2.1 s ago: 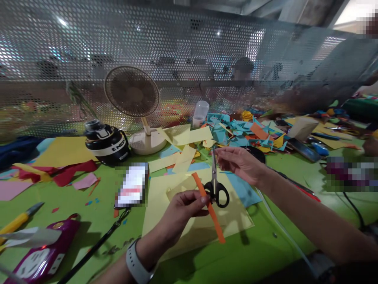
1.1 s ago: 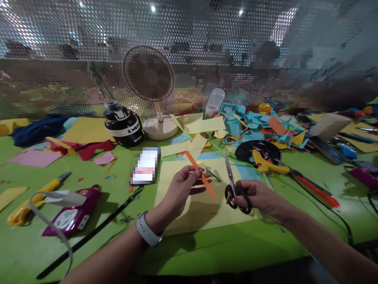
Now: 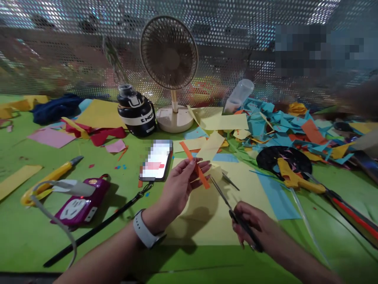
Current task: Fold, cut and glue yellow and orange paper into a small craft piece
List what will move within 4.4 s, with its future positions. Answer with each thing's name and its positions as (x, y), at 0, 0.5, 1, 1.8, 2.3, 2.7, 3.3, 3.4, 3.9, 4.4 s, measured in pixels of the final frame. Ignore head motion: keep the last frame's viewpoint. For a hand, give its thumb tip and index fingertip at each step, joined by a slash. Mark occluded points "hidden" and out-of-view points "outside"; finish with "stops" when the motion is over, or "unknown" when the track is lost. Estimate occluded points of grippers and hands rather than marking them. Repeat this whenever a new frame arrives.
orange paper strip: (196, 165) (194, 164) (195, 165) (195, 166) (196, 166) (196, 166) (197, 168) (197, 168) (199, 170) (202, 172)
left hand: (197, 160)/(200, 161) (198, 163)/(198, 160) (201, 165)/(201, 161) (202, 166)/(202, 163) (201, 166)/(202, 163) (201, 166)/(202, 164) (200, 166)/(202, 163) (201, 166)/(203, 163) (204, 168)/(205, 164) (206, 170)/(207, 167)
right hand: (225, 228)/(237, 227) (219, 228)/(233, 227) (218, 230)/(232, 227) (217, 229)/(232, 225) (217, 228)/(231, 224) stops

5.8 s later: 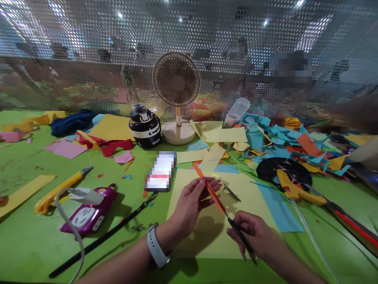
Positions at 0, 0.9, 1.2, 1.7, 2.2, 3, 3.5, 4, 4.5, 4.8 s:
orange paper strip: (209, 187) (209, 188) (210, 188) (210, 188) (209, 188) (211, 189) (215, 192) stops

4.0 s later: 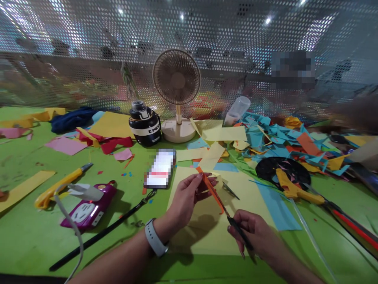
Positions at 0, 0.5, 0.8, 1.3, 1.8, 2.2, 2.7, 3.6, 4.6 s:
orange paper strip: (211, 189) (213, 190) (213, 190) (213, 191) (215, 194) (214, 194) (214, 194) stops
left hand: (205, 173)/(211, 176) (207, 175)/(212, 179) (206, 175)/(212, 179) (207, 175)/(211, 179) (210, 178)/(217, 183) (206, 175)/(211, 180) (209, 178)/(214, 183) (209, 178)/(213, 182) (211, 179)/(216, 183)

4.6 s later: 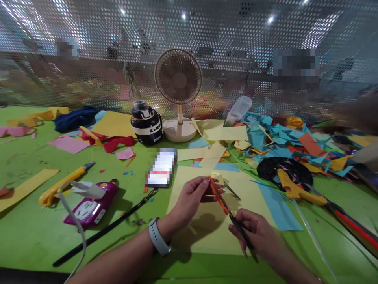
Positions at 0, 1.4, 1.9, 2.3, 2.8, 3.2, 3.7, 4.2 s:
black-handled scissors: (232, 217) (233, 216) (233, 215) (233, 215) (233, 215) (232, 215) (248, 212) (262, 204)
orange paper strip: (217, 196) (219, 194) (219, 193) (219, 193) (220, 194) (219, 194) (214, 189) (208, 167)
left hand: (212, 178)/(217, 182) (218, 184)/(218, 192) (217, 185)/(217, 193) (218, 186)/(219, 194) (219, 187)/(219, 195) (220, 186)/(218, 195) (205, 172)/(205, 177) (193, 154)/(195, 156)
right hand: (224, 230)/(236, 230) (226, 229)/(237, 229) (226, 228)/(239, 228) (226, 228)/(238, 228) (226, 228)/(238, 228) (225, 229)/(236, 229) (242, 225)/(251, 230) (262, 218)/(266, 219)

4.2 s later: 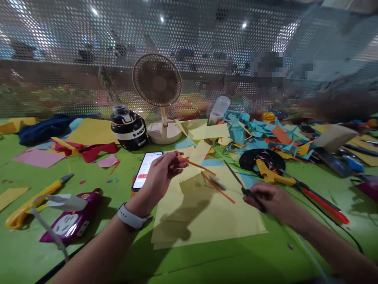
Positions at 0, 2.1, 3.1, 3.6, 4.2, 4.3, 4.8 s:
black-handled scissors: (245, 190) (231, 181) stops
orange paper strip: (195, 164) (195, 150) stops
yellow hot glue gun: (270, 175) (270, 175) (266, 173) (264, 170) (259, 155) (258, 155) (266, 154)
folded pale yellow paper piece: (194, 185) hidden (211, 197) (208, 199) (206, 196) stops
left hand: (178, 152)/(180, 154) (186, 149)/(187, 142) (193, 207)/(196, 205) (191, 208)/(192, 204) (189, 198)/(198, 190) (191, 189)/(198, 182) (205, 163)/(205, 161)
right hand: (243, 201)/(248, 202) (239, 175)/(244, 181) (274, 180)/(265, 170) (276, 182)/(268, 169) (258, 161)/(257, 164) (256, 160)/(255, 162) (261, 159)/(259, 158)

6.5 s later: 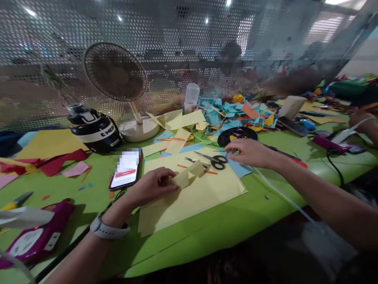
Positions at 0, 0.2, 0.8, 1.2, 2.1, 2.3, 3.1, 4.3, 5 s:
yellow hot glue gun: (234, 144) (234, 144) (234, 144) (240, 147) (217, 144) (184, 168) (179, 188) (183, 186) (183, 186)
right hand: (228, 156)/(225, 155) (233, 157)/(231, 158) (270, 152)/(265, 148) (251, 150)/(246, 143) (228, 144)/(231, 140) (207, 169)/(206, 166) (199, 189)/(199, 185) stops

